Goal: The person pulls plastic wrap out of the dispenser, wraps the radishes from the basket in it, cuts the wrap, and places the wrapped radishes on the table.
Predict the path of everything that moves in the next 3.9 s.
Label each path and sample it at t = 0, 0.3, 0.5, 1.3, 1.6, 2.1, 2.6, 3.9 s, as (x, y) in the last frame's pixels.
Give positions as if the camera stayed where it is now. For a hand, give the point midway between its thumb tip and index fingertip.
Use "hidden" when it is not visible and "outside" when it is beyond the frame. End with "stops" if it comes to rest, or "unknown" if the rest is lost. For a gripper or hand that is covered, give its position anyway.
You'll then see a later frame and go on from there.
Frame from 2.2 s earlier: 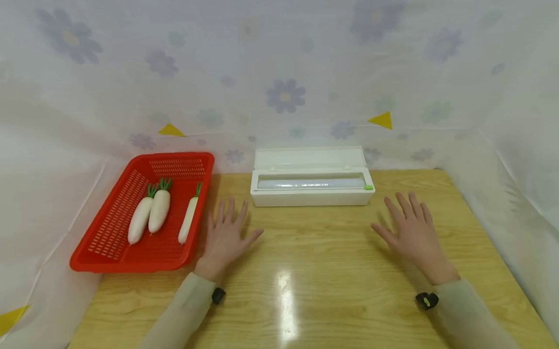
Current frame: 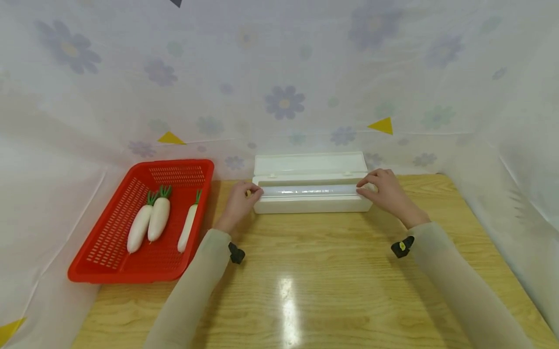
clear plastic wrap sheet: (310, 192) (311, 191) (311, 192) (310, 191) (310, 190) (311, 188) (312, 185) (311, 172)
left hand: (265, 192) (265, 192) (266, 193) (266, 188) (266, 188) (265, 184) (263, 178) (254, 154)
right hand: (361, 192) (363, 194) (362, 193) (359, 189) (360, 186) (362, 182) (366, 175) (376, 149)

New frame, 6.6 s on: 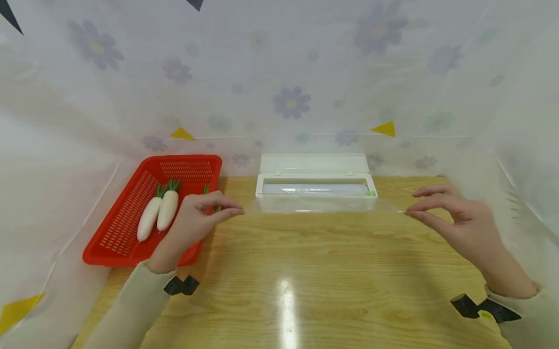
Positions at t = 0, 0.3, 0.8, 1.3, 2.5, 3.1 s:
clear plastic wrap sheet: (320, 202) (321, 230) (317, 244) stops
left hand: (243, 212) (249, 254) (261, 291) (262, 294) (268, 287) (220, 192)
right hand: (415, 215) (409, 265) (382, 300) (378, 299) (374, 289) (375, 290)

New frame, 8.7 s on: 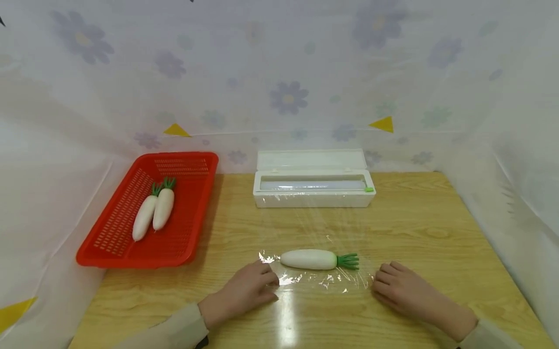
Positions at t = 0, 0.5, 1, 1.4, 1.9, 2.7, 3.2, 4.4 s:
white radish with green top: (314, 260) (314, 260) (314, 258) (312, 251) (312, 250) (313, 250) (312, 250) (311, 237)
clear plastic wrap sheet: (315, 240) (316, 235) (316, 233) (317, 231) (316, 230) (316, 230) (314, 229) (314, 220)
left hand: (281, 293) (280, 288) (277, 258) (277, 248) (277, 241) (273, 235) (302, 250) (302, 237)
right hand: (375, 293) (376, 276) (376, 263) (373, 255) (370, 246) (373, 235) (331, 256) (323, 235)

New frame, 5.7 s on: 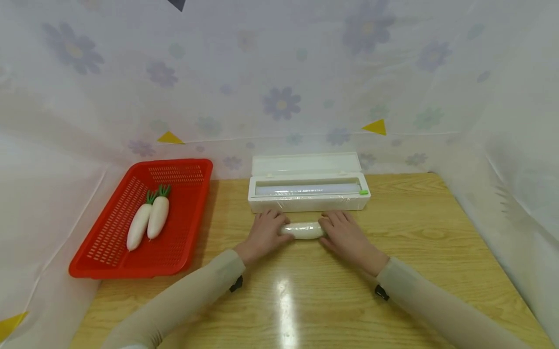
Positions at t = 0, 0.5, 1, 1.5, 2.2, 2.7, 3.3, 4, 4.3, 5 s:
clear plastic wrap sheet: (308, 218) (308, 216) (307, 213) (306, 215) (294, 224) stops
green slide cutter: (363, 192) (363, 192) (363, 192) (363, 192) (363, 192) (363, 192) (365, 192) (363, 192) (358, 191) (300, 194)
left hand: (294, 231) (293, 224) (292, 220) (291, 222) (305, 217) (349, 203) (370, 193) (366, 194) (360, 194) (305, 196)
right hand: (322, 231) (323, 225) (323, 221) (325, 221) (362, 192) stops

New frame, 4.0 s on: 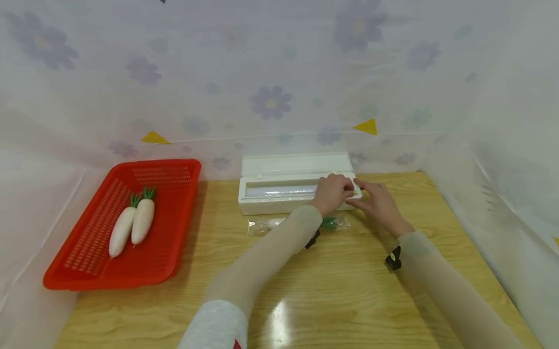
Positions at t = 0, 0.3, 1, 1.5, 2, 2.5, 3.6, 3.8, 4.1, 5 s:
white radish with green top: (287, 225) (287, 225) (287, 225) (287, 225) (287, 225) (287, 225) (294, 233) (294, 232) (294, 233) (295, 243)
clear plastic wrap sheet: (285, 217) (285, 217) (285, 217) (285, 217) (285, 217) (285, 217) (295, 223) (296, 223) (296, 225) (295, 232)
green slide cutter: (354, 191) (350, 191) (292, 194) (256, 196) (244, 198) stops
left hand: (357, 193) (351, 193) (297, 197) (262, 197) (248, 197) (245, 198) (286, 227) (286, 226) (287, 223) (290, 230)
right hand: (354, 191) (354, 191) (355, 193) (356, 192) (355, 192) (360, 188) (312, 228) stops

